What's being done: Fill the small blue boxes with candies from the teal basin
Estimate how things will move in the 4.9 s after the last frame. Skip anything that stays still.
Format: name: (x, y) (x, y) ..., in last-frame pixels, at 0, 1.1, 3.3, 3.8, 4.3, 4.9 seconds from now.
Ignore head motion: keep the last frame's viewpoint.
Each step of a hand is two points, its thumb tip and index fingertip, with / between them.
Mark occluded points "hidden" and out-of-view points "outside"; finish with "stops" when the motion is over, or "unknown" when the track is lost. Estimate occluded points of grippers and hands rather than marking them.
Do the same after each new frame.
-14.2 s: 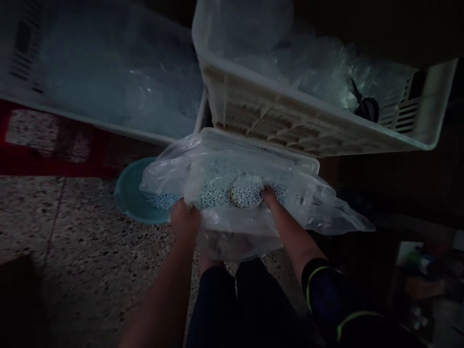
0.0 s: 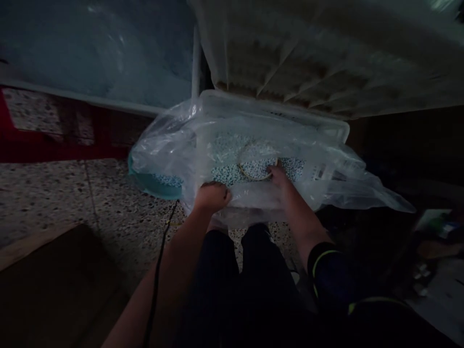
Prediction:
yellow bowl with white inside: hidden (270, 178) hidden (178, 190) (153, 219) (264, 182)
clear plastic bag of candies: (254, 162) (249, 166) (211, 183) (211, 183) (211, 183) (237, 167)

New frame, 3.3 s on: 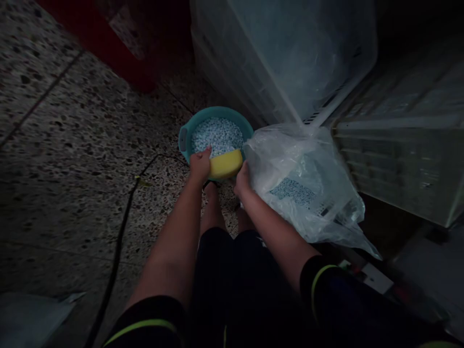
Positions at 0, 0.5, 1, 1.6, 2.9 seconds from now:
yellow bowl with white inside: hidden (224, 166) (220, 184) (322, 200) (282, 168)
clear plastic bag of candies: (301, 184) (301, 184) (301, 184) (312, 180) (304, 177)

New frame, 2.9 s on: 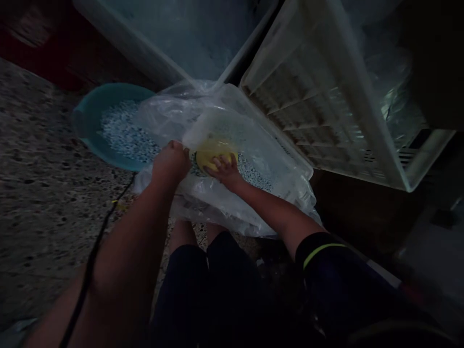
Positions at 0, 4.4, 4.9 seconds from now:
yellow bowl with white inside: (216, 155) (115, 161) (100, 155)
clear plastic bag of candies: (228, 159) (201, 158) (201, 158)
left hand: (187, 150)/(182, 149) (89, 137)/(84, 142) unknown

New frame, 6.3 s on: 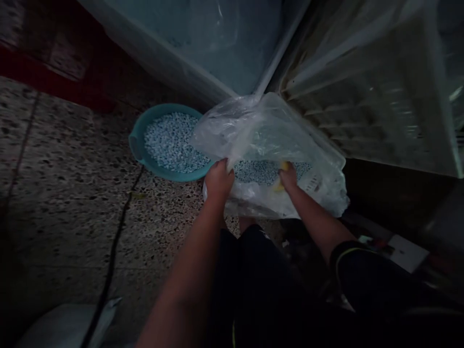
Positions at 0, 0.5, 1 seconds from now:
yellow bowl with white inside: (279, 176) (251, 171) (258, 171)
right hand: (280, 171)/(282, 163) (262, 170)/(260, 158) (265, 163)/(265, 167)

